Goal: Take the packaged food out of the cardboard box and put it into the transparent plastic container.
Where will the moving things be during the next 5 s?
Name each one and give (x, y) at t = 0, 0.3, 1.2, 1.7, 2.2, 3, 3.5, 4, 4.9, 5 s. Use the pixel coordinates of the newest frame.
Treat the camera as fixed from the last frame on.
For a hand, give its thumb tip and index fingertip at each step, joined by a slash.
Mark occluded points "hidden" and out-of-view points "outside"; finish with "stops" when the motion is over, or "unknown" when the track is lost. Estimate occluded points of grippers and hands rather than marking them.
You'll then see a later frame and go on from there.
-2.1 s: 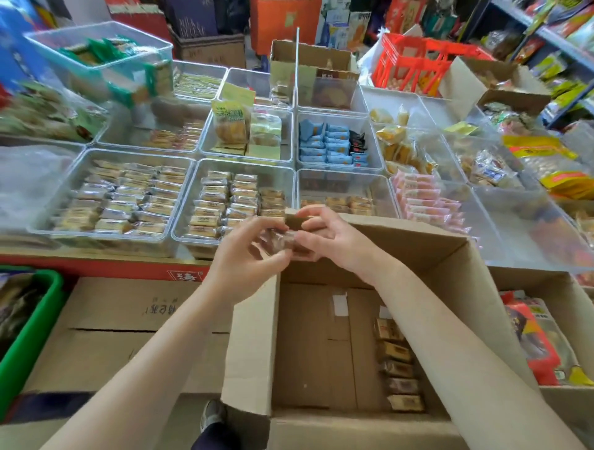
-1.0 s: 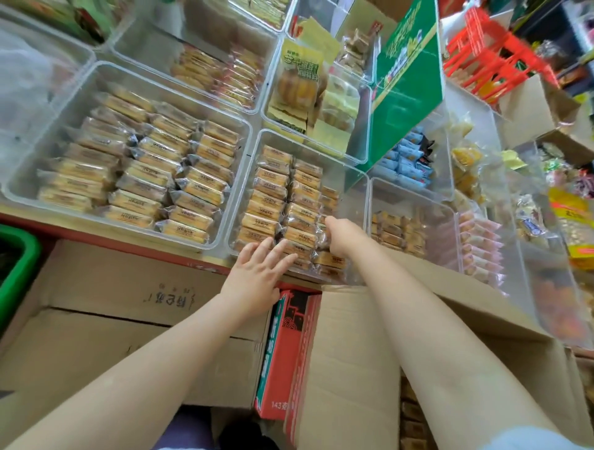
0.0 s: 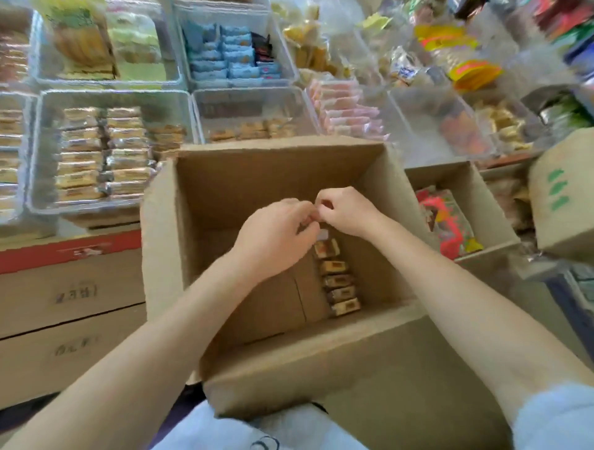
clear-wrapped golden cake: (327, 249) (327, 251) (273, 187) (181, 135) (154, 124) (172, 156) stops
clear-wrapped golden cake: (333, 267) (333, 267) (333, 267) (333, 267) (333, 267) (333, 267) (333, 267) (333, 267) (275, 183) (252, 162)
left hand: (315, 215)/(320, 209) (315, 253)/(314, 248) (277, 191)/(257, 182) (135, 115)/(142, 108) (128, 193)/(118, 168) (129, 193)/(116, 167) (241, 153)/(240, 125) (295, 204)/(291, 150) (293, 206)/(263, 149) (268, 183)/(236, 123)
right hand: (318, 203)/(314, 210) (331, 237)/(327, 238) (277, 202)/(276, 179) (175, 107)/(160, 123) (149, 117)/(147, 106) (162, 142)/(156, 144) (282, 180)/(280, 189) (335, 265)/(329, 262) (278, 164)/(263, 170) (254, 152)/(240, 156)

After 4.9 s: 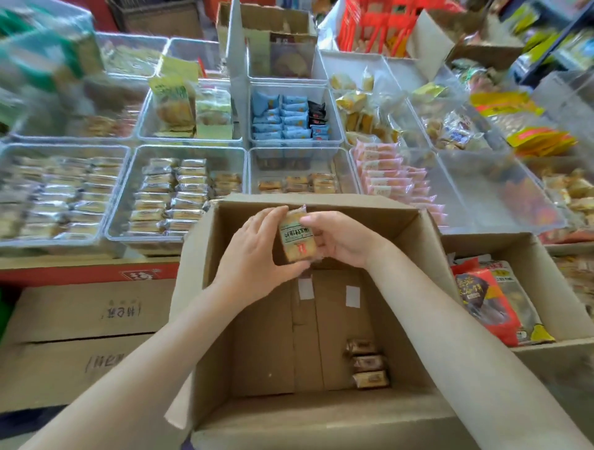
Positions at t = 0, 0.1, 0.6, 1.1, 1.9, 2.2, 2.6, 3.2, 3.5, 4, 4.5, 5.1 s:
clear-wrapped golden cake: (297, 237) (277, 216) (196, 160) (219, 195) stops
clear-wrapped golden cake: (362, 346) (362, 346) (362, 346) (362, 346) (362, 346) (362, 346) (356, 347) (264, 167) (200, 138) (215, 172) (215, 187) (222, 187)
left hand: (309, 261)/(288, 205) (288, 237)/(266, 182) (180, 217)/(175, 194) (179, 213)/(177, 196) (268, 184)/(275, 172) (314, 244)/(316, 193) (316, 245)/(316, 193) (263, 177)/(254, 151) (164, 175)/(163, 166) (175, 218)/(173, 201) (174, 220)/(173, 200) (223, 183)/(224, 169)
right hand: (301, 220)/(288, 224) (278, 209)/(268, 210) (198, 165)/(197, 154) (214, 197)/(215, 191) (283, 220)/(288, 240) (345, 311)/(351, 306) (335, 344)/(346, 347) (272, 158)/(259, 176) (200, 137)/(202, 130) (218, 169)/(220, 168) (212, 187)/(220, 187) (257, 173)/(259, 191)

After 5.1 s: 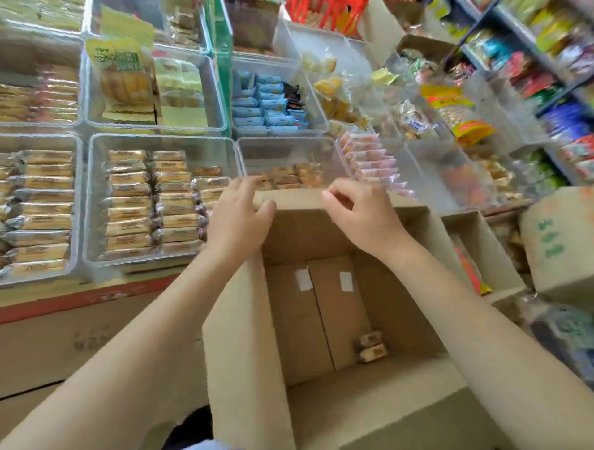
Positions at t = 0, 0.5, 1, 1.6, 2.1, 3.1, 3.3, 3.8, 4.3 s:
clear-wrapped golden cake: (368, 340) (371, 342) (329, 317) (266, 161) (203, 162) (214, 183) stops
clear-wrapped golden cake: (373, 354) (373, 354) (373, 354) (373, 354) (373, 354) (373, 354) (373, 354) (357, 336) (356, 279)
left hand: (265, 196)/(255, 177) (329, 253)/(328, 200) (337, 249)/(330, 200) (209, 174)/(213, 169) (205, 245)/(174, 210) (244, 233)/(236, 217) (388, 309)/(381, 299) (348, 304)/(338, 299) (362, 293)/(335, 243)
right hand: (322, 189)/(324, 208) (367, 331)/(367, 327) (326, 309)/(324, 312) (272, 161)/(270, 157) (217, 162)/(210, 153) (319, 223)/(319, 238) (348, 295)/(356, 305) (359, 338)/(341, 318) (340, 261)/(315, 266)

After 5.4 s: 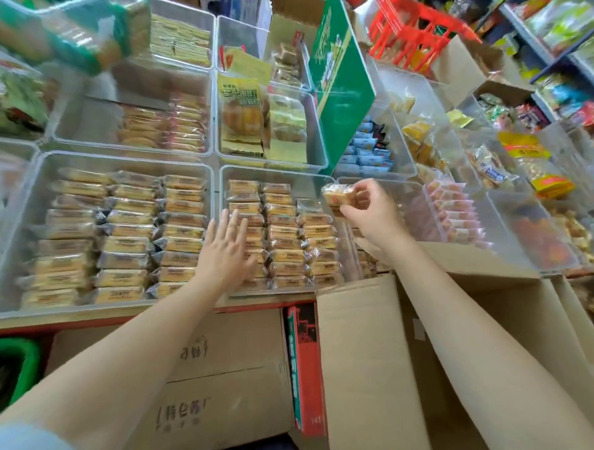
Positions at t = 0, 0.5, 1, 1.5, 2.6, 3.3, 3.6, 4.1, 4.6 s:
clear-wrapped golden cake: (339, 195) (310, 198) (307, 195) (306, 186) (308, 193) (307, 194) (306, 197) (304, 196) hidden
left hand: (261, 249)/(244, 213) (262, 208)/(242, 178) stops
right hand: (344, 204)/(351, 190) (314, 195)/(306, 189) (312, 200)/(305, 185) (306, 191)/(309, 179) (314, 199)/(310, 189) (312, 196)/(308, 194) (304, 192)/(303, 194) (290, 202)/(300, 194) (289, 189)/(304, 199)

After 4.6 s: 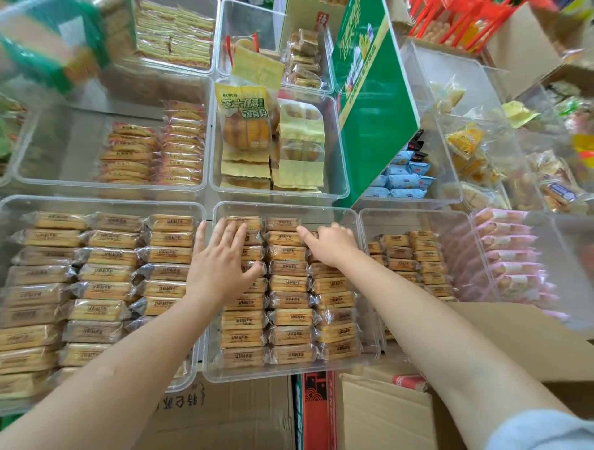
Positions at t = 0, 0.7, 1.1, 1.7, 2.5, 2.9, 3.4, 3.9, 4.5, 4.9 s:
clear-wrapped golden cake: hidden hidden (322, 238) (323, 225) (327, 227) (286, 255) (286, 265) stops
left hand: (262, 256)/(242, 217) (262, 255)/(242, 217) (261, 255)/(243, 218) (261, 255)/(242, 220) (263, 254)/(244, 216) (267, 265)/(268, 240) (265, 259)/(252, 228) (264, 260)/(252, 232) stops
right hand: (298, 228)/(318, 233) (294, 229)/(323, 234) (298, 225)/(318, 233) (325, 219)/(322, 223) (356, 229)/(341, 219) (321, 245)/(311, 250) (292, 249)/(315, 231) (302, 221)/(314, 232) (291, 232)/(314, 239) (287, 241)/(314, 234)

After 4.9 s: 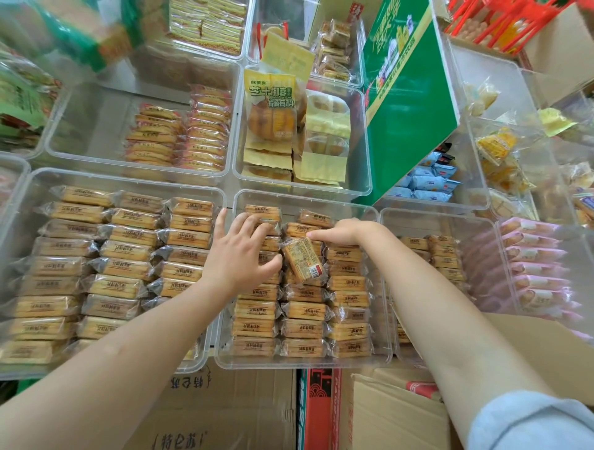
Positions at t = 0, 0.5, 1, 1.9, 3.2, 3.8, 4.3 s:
clear-wrapped golden cake: (303, 259) (303, 259) (303, 259) (303, 259) (338, 224) (332, 227) (331, 226)
right hand: (305, 234)/(332, 231) (309, 235)/(333, 230) (310, 241)/(332, 226) (321, 217)/(331, 220) (348, 227)/(348, 213) (330, 233)/(339, 213) (313, 241)/(332, 215)

